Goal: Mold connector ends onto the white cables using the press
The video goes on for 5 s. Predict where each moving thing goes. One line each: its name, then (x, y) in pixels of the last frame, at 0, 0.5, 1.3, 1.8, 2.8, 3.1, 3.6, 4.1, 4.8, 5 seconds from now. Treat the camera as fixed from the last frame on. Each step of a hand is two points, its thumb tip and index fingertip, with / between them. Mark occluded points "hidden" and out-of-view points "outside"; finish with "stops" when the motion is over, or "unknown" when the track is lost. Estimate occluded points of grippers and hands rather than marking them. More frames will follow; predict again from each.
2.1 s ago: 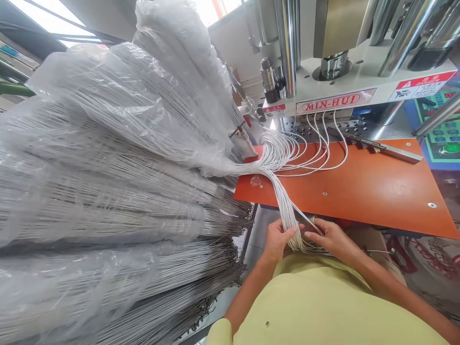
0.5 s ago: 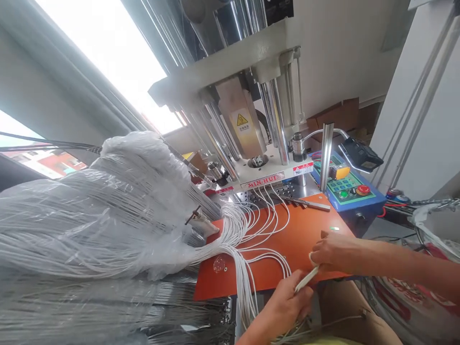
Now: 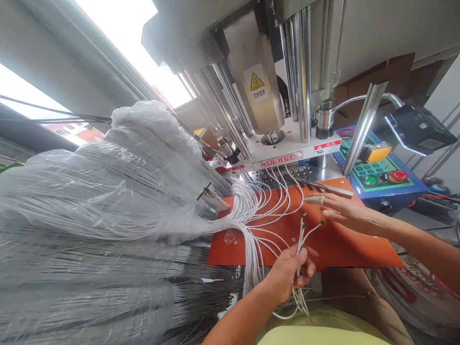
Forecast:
metal connector holder bar: (327, 188) (327, 188) (327, 188) (318, 186) (322, 203) (323, 202) (323, 203) (322, 202) (317, 204) (317, 203)
set of four white cables: (299, 264) (307, 269) (309, 266) (297, 239) (314, 255) (314, 257) (315, 257) (313, 255) (308, 252) (308, 253)
left hand: (309, 249)/(317, 256) (324, 246)/(322, 254) (325, 240)/(323, 243) (304, 206)/(301, 209) (331, 225)/(327, 228) (328, 225)/(327, 229) (325, 224)/(328, 226) (332, 221)/(326, 224) (320, 214)/(315, 221) (318, 214)/(315, 220)
right hand: (323, 216)/(305, 202) (316, 240)/(298, 231) (324, 228)/(309, 210) (332, 191)/(327, 192) (334, 219)/(324, 213) (333, 219)/(322, 212) (332, 219)/(322, 211) (326, 224)/(323, 214) stops

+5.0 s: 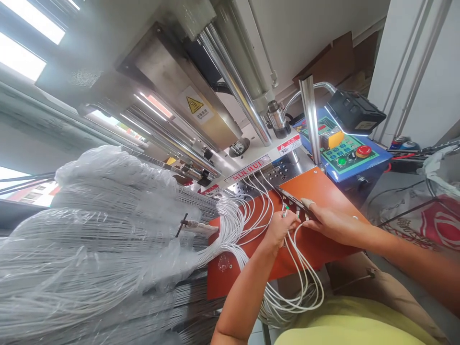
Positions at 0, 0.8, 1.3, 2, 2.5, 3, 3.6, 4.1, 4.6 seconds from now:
left hand: (299, 215)/(299, 222) (279, 206)/(279, 204) (288, 213)/(290, 219) (296, 206)/(296, 209) (295, 212)/(287, 205) (292, 217)/(288, 225) (282, 203)/(285, 201) (283, 203)/(290, 203) (284, 202)/(291, 203)
right hand: (306, 223)/(304, 214) (307, 221)/(304, 212) (307, 222)/(303, 207) (307, 222)/(306, 214) (307, 222)/(301, 203) (307, 222)/(303, 203) (305, 220)/(302, 208) stops

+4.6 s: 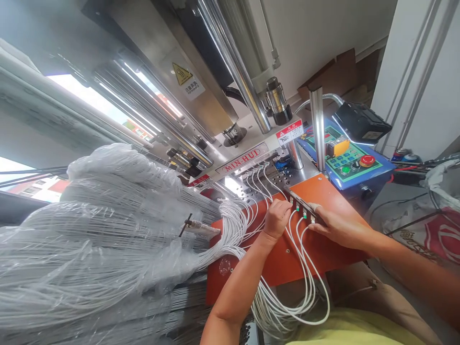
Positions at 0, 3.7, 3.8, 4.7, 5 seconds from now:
metal connector holder bar: (305, 206) (323, 213) (323, 213) (329, 221) (315, 213)
metal connector holder bar: hidden (291, 177) (299, 176) (291, 182) (300, 183)
set of four white cables: (302, 259) (298, 239) (298, 239) (308, 249) (311, 254)
set of four white cables: (259, 187) (238, 200) (241, 203) (248, 210) (248, 210)
left hand: (289, 206)/(295, 208) (187, 196)/(182, 203) (185, 199)/(178, 209) (303, 212)/(307, 202) (301, 215)/(304, 204)
right hand: (311, 225)/(308, 216) (304, 178)/(310, 179) (315, 175)/(322, 177) (307, 186)/(306, 181) (330, 231)/(317, 209)

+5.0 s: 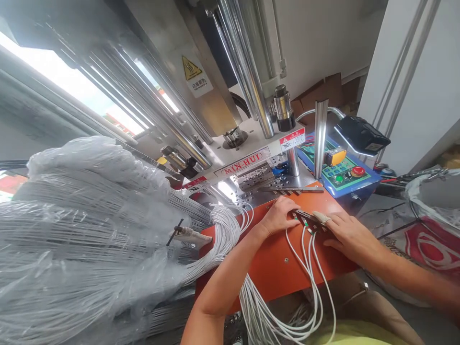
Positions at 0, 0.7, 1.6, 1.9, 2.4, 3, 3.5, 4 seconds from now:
metal connector holder bar: (313, 220) (298, 214) (294, 212) (293, 211) (295, 213) (297, 213) (298, 216) (289, 197)
set of four white cables: (310, 264) (307, 265) (310, 281) (309, 278) (311, 278) (310, 275) (305, 264) (300, 246)
left hand: (301, 223)/(304, 212) (289, 219)/(290, 203) (307, 240)/(311, 229) (309, 236)/(314, 235) (307, 232)/(312, 233) (307, 235)/(311, 229) (284, 218)/(284, 201) (275, 206)/(275, 194)
right hand: (329, 239)/(317, 216) (315, 220)/(322, 229) (316, 224)/(314, 226) (316, 223)/(314, 228) (314, 222)/(315, 227) (310, 231)/(309, 226) (310, 231)/(305, 224) (302, 211)/(296, 202)

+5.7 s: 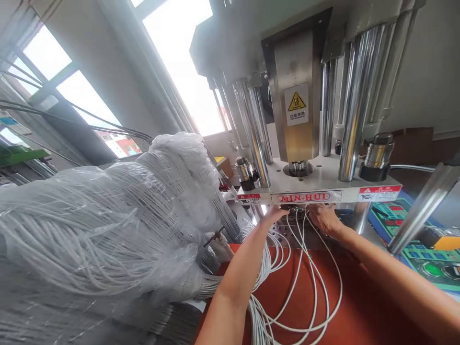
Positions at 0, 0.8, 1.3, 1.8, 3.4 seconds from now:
metal connector holder bar: (302, 208) (316, 206) stops
set of four white cables: (308, 261) (312, 264) (309, 266) (311, 274) (311, 272)
left hand: (289, 212)/(286, 205) (304, 216)/(305, 208) (307, 212)/(311, 210) (306, 221)/(315, 215) (309, 214)/(313, 214)

